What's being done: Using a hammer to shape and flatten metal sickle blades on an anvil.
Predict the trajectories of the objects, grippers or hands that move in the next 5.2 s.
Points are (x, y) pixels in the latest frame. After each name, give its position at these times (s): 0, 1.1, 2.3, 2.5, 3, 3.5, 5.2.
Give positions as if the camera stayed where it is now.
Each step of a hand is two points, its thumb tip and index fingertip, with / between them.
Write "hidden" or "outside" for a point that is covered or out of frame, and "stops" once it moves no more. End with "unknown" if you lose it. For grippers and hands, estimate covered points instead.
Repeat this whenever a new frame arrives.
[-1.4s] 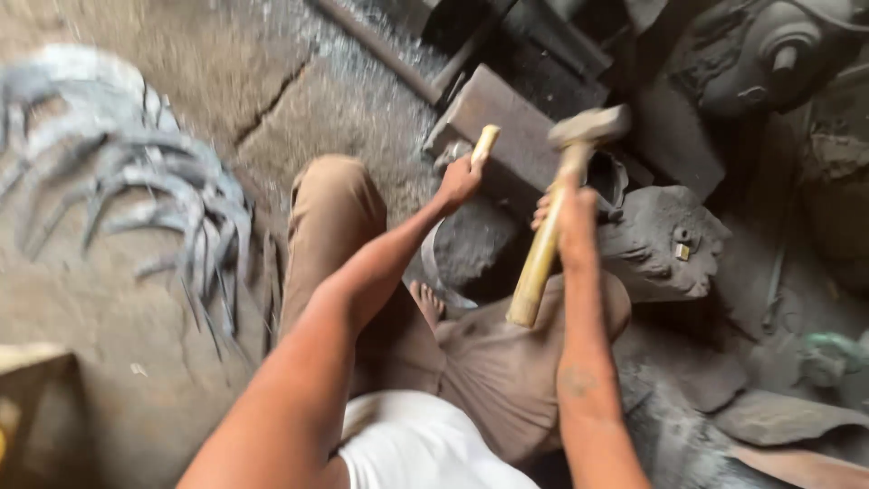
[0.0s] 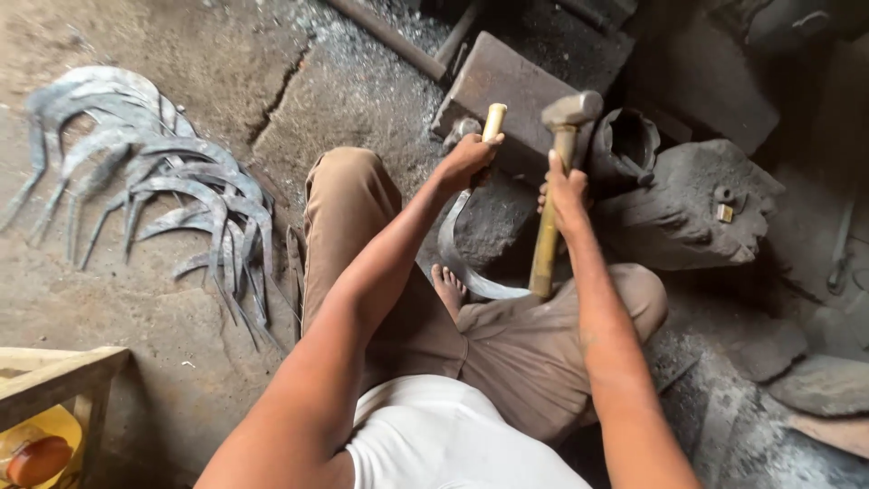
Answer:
hammer with yellowish wooden handle: (558, 183) (566, 178) (535, 172) (580, 157) (563, 152) (534, 150) (570, 105)
sickle with wooden handle: (451, 221) (525, 133) (515, 168) (536, 175) (531, 180) (521, 184) hidden
left hand: (504, 134)/(491, 153) (511, 189)/(500, 173) (495, 200)/(503, 232) (505, 200)/(507, 236) (506, 197)/(503, 232) (501, 190)/(498, 227) unknown
right hand: (550, 153)/(548, 178) (572, 153)/(565, 179) (542, 143)/(539, 172) (564, 136)/(557, 160) (579, 109)/(559, 131) (529, 124)/(533, 154) (545, 119)/(561, 116)

